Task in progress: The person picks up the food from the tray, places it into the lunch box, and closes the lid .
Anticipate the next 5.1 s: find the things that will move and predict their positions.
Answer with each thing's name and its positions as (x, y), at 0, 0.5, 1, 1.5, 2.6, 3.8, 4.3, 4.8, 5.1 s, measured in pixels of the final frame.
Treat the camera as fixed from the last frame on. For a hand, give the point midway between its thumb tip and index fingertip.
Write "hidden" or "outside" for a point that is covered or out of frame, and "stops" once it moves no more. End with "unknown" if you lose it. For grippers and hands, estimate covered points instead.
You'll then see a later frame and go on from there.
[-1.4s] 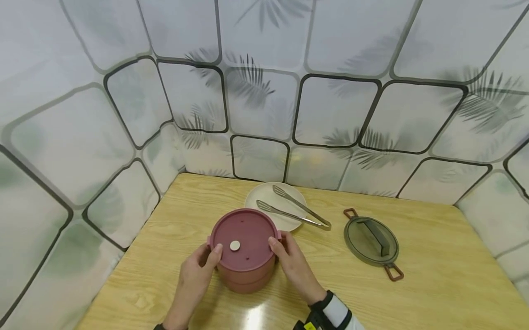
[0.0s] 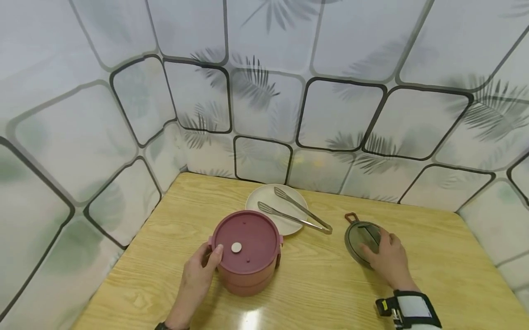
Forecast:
transparent gray lid with handle and red clasps: (369, 243) (367, 242) (365, 239) (327, 221) (247, 238) stops
left hand: (221, 242) (221, 241) (221, 239) (220, 234) (207, 234) (211, 230) (221, 222) (221, 213) (221, 212)
right hand: (369, 236) (365, 243) (364, 239) (328, 222) (251, 241) (256, 221) (253, 223) (254, 223) (258, 221)

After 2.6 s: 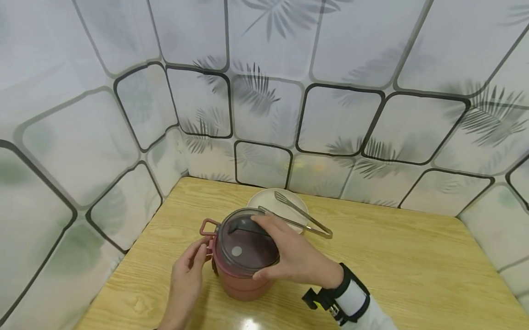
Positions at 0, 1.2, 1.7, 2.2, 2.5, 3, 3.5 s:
left hand: (208, 238) (211, 234) (221, 225) (222, 217) (221, 216) (220, 216) (221, 228)
right hand: (251, 244) (256, 224) (254, 226) (255, 226) (258, 224) (270, 220) (276, 226)

